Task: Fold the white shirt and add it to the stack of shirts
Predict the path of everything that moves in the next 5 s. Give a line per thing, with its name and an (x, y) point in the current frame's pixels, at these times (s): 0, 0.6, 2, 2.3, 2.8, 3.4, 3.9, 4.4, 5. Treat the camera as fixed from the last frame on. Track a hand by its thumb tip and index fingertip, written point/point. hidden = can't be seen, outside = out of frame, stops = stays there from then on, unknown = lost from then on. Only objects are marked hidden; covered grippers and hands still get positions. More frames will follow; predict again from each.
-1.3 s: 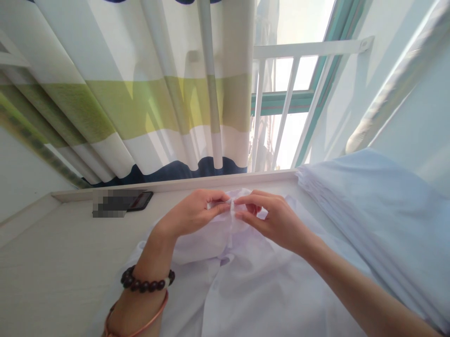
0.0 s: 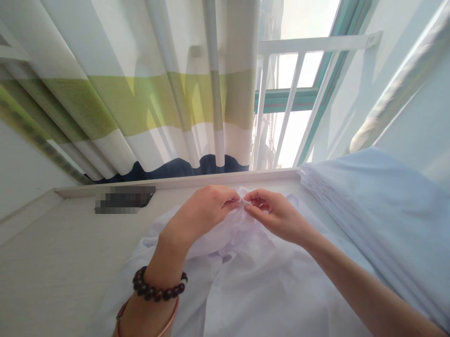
left hand: (238, 203)/(240, 208) (241, 204)/(244, 206) (242, 203)/(242, 204) (239, 198)/(240, 195) (240, 202)/(232, 218) (241, 199)/(239, 210) (240, 206)/(238, 214) (241, 210)/(237, 220) (242, 214)/(236, 223)
right hand: (246, 206)/(243, 206) (250, 208)/(248, 211) (244, 202)/(249, 215) (245, 197)/(249, 209) (242, 203)/(243, 208) (246, 201)/(245, 206) (241, 203)/(251, 218) (245, 208)/(243, 207) (239, 215)/(245, 217)

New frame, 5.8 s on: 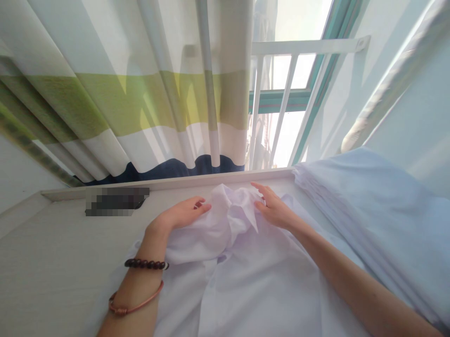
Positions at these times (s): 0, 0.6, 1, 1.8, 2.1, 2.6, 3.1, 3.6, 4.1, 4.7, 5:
white button-up shirt: (232, 270) (230, 267) (226, 269) (219, 258) (218, 257) (214, 243) (217, 253) (218, 259) (214, 269) (230, 273) (228, 262)
left hand: (210, 205)/(206, 205) (209, 203)/(206, 202) (194, 200)/(195, 197) (181, 187)/(182, 185) (188, 189)/(186, 188) (148, 169)/(147, 164) (183, 191)/(184, 185) (199, 201)/(195, 191) (194, 243)/(195, 221) (196, 194)/(192, 189) (202, 187)/(198, 188)
right hand: (257, 202)/(250, 185) (255, 206)/(249, 193) (255, 201)/(257, 202) (247, 188)/(250, 194) (247, 189)/(251, 196) (256, 171)/(258, 179) (251, 177)/(250, 173) (238, 197)/(239, 186) (228, 223)/(231, 202) (246, 191)/(243, 191) (228, 188)/(229, 189)

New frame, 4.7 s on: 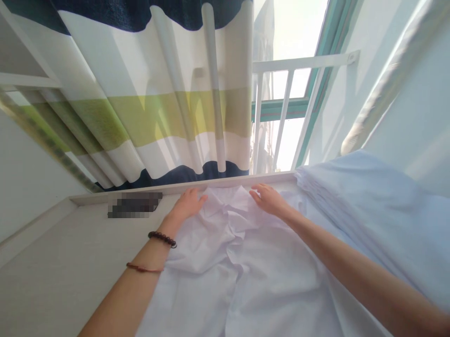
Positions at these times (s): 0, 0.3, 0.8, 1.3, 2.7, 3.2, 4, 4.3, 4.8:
white button-up shirt: (239, 267) (237, 258) (232, 236) (231, 240) (230, 229) (232, 231) stops
left hand: (206, 196)/(202, 192) (211, 190)/(207, 191) (202, 174)/(200, 169) (207, 184)/(208, 181) (210, 177)/(215, 179) (210, 181)/(216, 179) (215, 184)/(218, 183) (214, 180)/(218, 181) (217, 186)/(218, 186)
right hand: (251, 192)/(249, 192) (235, 190)/(236, 191) (229, 170)/(232, 171) (230, 182)/(226, 176) (227, 169)/(223, 171) (226, 187)/(225, 189) (226, 183)/(224, 183) (227, 180)/(223, 182) (227, 185)/(224, 185)

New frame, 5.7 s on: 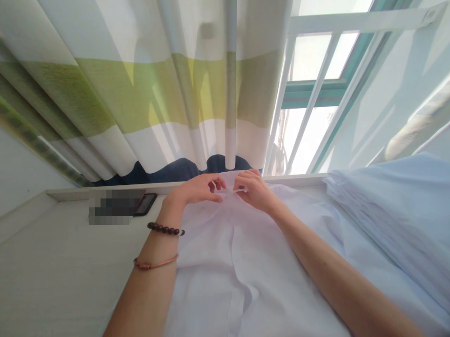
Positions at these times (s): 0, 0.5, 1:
left hand: (222, 200)/(224, 191) (223, 188)/(224, 190) (224, 187)/(223, 192)
right hand: (241, 189)/(239, 194) (231, 194)/(233, 195) (230, 194)/(231, 193)

